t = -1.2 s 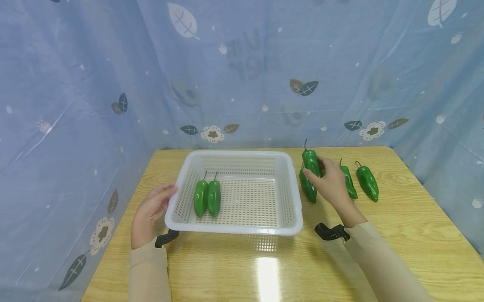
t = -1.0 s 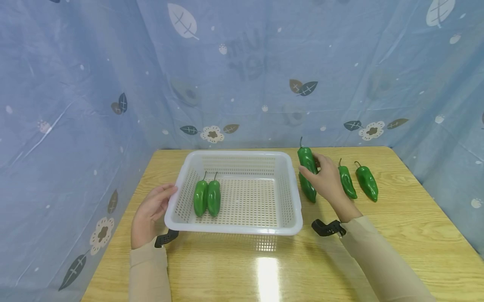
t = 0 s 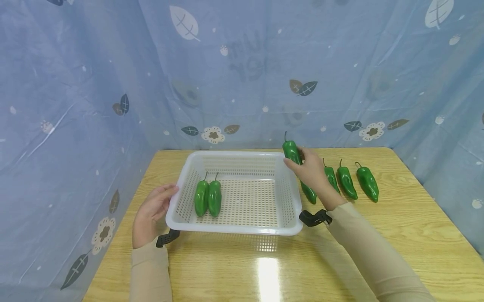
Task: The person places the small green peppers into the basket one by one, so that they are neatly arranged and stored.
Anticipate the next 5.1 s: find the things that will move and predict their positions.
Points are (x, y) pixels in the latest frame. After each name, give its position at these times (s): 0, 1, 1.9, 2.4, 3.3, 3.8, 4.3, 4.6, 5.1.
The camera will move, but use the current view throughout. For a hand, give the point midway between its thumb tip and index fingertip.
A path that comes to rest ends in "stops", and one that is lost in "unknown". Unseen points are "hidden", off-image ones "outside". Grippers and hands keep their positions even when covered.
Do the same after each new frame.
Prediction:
small green pepper: (293, 155) (272, 154) (252, 161) (244, 167) (237, 180) (233, 188) (232, 196) (231, 198) (228, 198)
right hand: (293, 152) (270, 152) (251, 160) (243, 167) (235, 180) (230, 190) stops

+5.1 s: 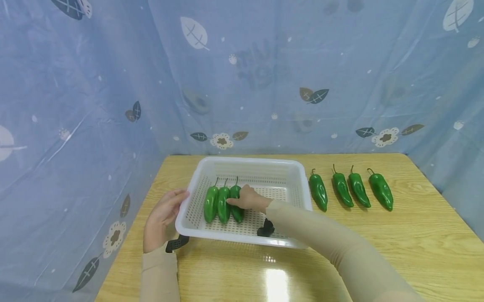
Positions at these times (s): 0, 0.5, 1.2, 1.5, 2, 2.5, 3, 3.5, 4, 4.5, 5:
right hand: (237, 197) (240, 200) (262, 162) (285, 151) (324, 145) (366, 152) (390, 164) (389, 179) (385, 183) stops

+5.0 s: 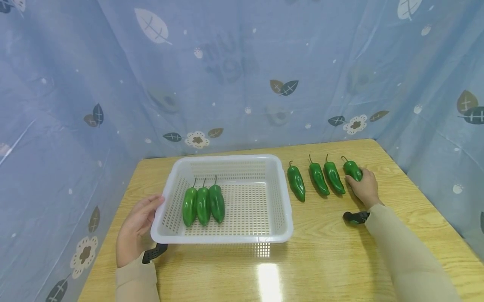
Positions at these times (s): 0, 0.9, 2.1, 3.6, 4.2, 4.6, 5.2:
small green pepper: (355, 174) (356, 175) (337, 152) (267, 145) (248, 160) (243, 169) (239, 182)
right hand: (357, 172) (358, 173) (339, 148) (267, 143) (247, 157) (243, 169) (240, 186)

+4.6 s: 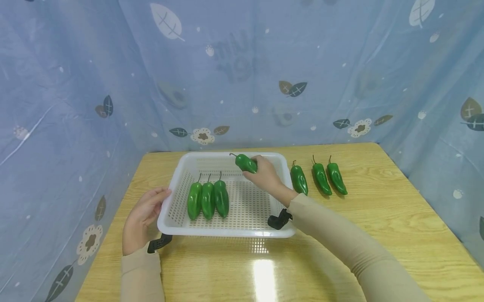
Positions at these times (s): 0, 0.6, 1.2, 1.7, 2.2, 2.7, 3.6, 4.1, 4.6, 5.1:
small green pepper: (250, 166) (245, 179) (241, 183) (238, 186) (238, 190) (238, 195) (236, 199) stops
right hand: (248, 166) (245, 183) (239, 188) (239, 185) (237, 192) (235, 198) (233, 194) (233, 195) (239, 188) (261, 155)

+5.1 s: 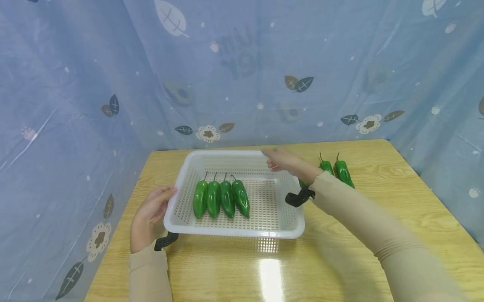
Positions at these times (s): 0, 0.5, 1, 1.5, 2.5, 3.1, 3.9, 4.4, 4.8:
small green pepper: (344, 174) (344, 174) (344, 174) (343, 176) (343, 174) (346, 173) (330, 155) (318, 145) (298, 143)
right hand: (267, 153) (324, 133) (348, 154) (347, 167) (344, 170) (349, 167) (332, 150) (320, 138) (298, 137)

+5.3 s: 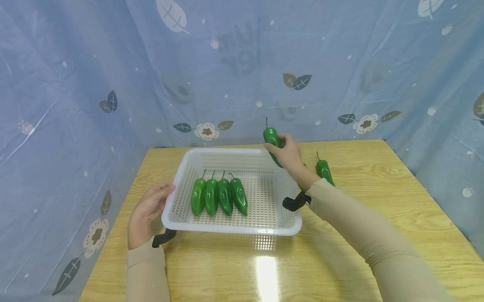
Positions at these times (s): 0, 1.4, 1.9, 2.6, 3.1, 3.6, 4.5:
small green pepper: (273, 145) (253, 180) (253, 189) (251, 193) stops
right hand: (273, 140) (252, 176) (252, 183) (252, 183) (249, 185) (249, 183) (288, 136)

